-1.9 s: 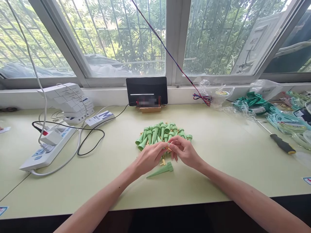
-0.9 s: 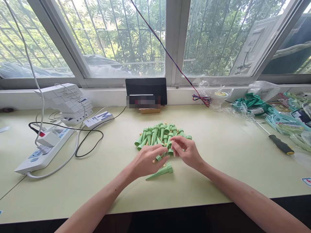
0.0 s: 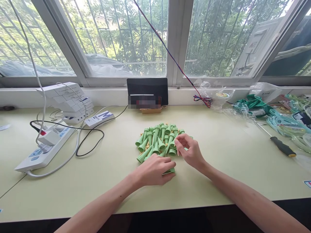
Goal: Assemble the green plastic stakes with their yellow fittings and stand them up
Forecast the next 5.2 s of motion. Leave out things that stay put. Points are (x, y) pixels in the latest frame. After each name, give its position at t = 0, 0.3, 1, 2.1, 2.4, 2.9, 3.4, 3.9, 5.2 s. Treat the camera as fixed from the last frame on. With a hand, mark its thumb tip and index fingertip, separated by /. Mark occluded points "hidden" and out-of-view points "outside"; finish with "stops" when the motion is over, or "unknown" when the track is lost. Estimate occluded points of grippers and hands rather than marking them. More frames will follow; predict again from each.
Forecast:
green plastic stake: (168, 171) (166, 167) (162, 152) (156, 150) (158, 148) (161, 150) (160, 150) (161, 151) (163, 153)
left hand: (174, 173)/(170, 171) (173, 168)/(173, 165) (163, 142)/(166, 141) (162, 140)/(163, 136) (161, 141)/(161, 135) (163, 143)/(162, 136) (163, 142)/(162, 135) (164, 144)/(163, 136) (168, 147)/(167, 139)
right hand: (176, 141)/(176, 144) (175, 142)/(176, 144) (177, 141)/(174, 142) (174, 143)/(171, 141) (174, 143)/(172, 141) (174, 143)/(172, 142) (175, 144)/(172, 143) (174, 145)/(171, 143) (173, 147)/(169, 147)

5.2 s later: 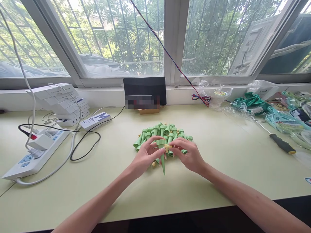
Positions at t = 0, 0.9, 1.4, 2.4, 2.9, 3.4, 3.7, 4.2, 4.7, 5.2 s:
left hand: (167, 148)/(166, 140) (167, 150)/(167, 141) (168, 150)/(167, 140) (168, 150)/(168, 141) (169, 151)/(168, 141) (168, 150)/(167, 141) (170, 154)/(168, 143) stops
right hand: (172, 149)/(168, 148) (171, 148)/(170, 150) (171, 149)/(169, 147) (171, 148)/(169, 150) (170, 149)/(169, 150) (170, 150)/(169, 149) (170, 149)/(170, 154) (170, 150)/(169, 151) (170, 151)/(169, 150) (171, 149)/(171, 153)

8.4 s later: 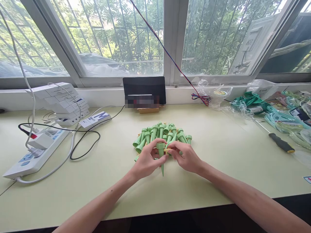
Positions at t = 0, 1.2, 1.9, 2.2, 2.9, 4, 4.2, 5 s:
green plastic stake: (162, 157) (161, 157) (161, 157) (159, 154) (161, 147) (158, 159) (160, 162) (195, 126)
left hand: (169, 155)/(167, 146) (168, 156)/(167, 146) (169, 153)/(167, 144) (162, 141)/(166, 140) (163, 140)/(169, 144) (166, 146)/(167, 153) (168, 148)/(168, 157) (168, 148)/(171, 155)
right hand: (170, 150)/(168, 152) (169, 150)/(169, 154) (169, 149)/(168, 152) (169, 148)/(166, 144) (172, 146)/(170, 150) (171, 154)/(163, 152) (173, 156)/(166, 156) (197, 123)/(196, 128)

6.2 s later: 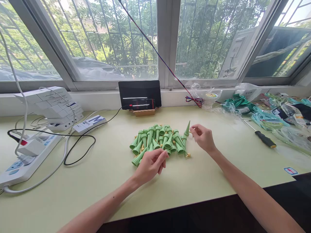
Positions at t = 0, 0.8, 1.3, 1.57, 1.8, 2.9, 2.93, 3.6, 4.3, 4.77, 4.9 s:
green plastic stake: (184, 142) (185, 143) (185, 137) (188, 130) (179, 136) (148, 148) stops
green plastic stake: hidden (157, 156) (157, 156) (157, 156) (157, 156) (157, 156) (157, 156) (157, 157) (163, 153) stops
left hand: (166, 153)/(167, 162) (174, 173)/(168, 181) (173, 173)/(168, 180) (172, 168)/(170, 176) (167, 160)/(170, 158) (150, 137)/(151, 134) (150, 137)/(151, 134) (148, 136)/(152, 135) (148, 136)/(152, 136) stops
right hand: (190, 128)/(191, 130) (184, 137)/(184, 138) (187, 131)/(188, 132) (192, 131)/(193, 131) (186, 137)/(187, 139) (161, 154)/(161, 159) (161, 155)/(160, 160) (158, 163)/(154, 158) (165, 159)/(160, 156) (171, 143)/(168, 143) (176, 136)/(173, 135)

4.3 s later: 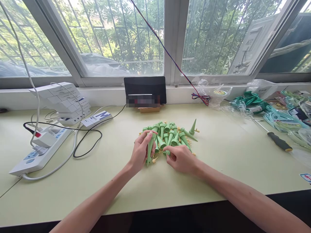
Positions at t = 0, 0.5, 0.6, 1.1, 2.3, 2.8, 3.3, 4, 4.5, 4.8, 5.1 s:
green plastic stake: (151, 146) (151, 146) (151, 147) (152, 148) (151, 147) (151, 148) (152, 147) (158, 146) stops
left hand: (152, 133)/(157, 133) (153, 133)/(158, 134) (153, 134)/(158, 134) (154, 134)/(159, 135) (154, 134)/(159, 134) (154, 134)/(159, 135) (155, 134)/(159, 134) (169, 147)/(165, 137) (165, 143)/(165, 137) (160, 136)/(163, 134) (160, 137)/(165, 135)
right hand: (169, 156)/(163, 153) (175, 141)/(172, 141) (181, 134)/(177, 132) (165, 152)/(162, 145) (163, 145)/(161, 145) (162, 146)/(163, 147) (164, 143)/(164, 147) (168, 141)/(169, 143) (168, 141)/(169, 145) (169, 142)/(168, 146) (169, 141)/(166, 144)

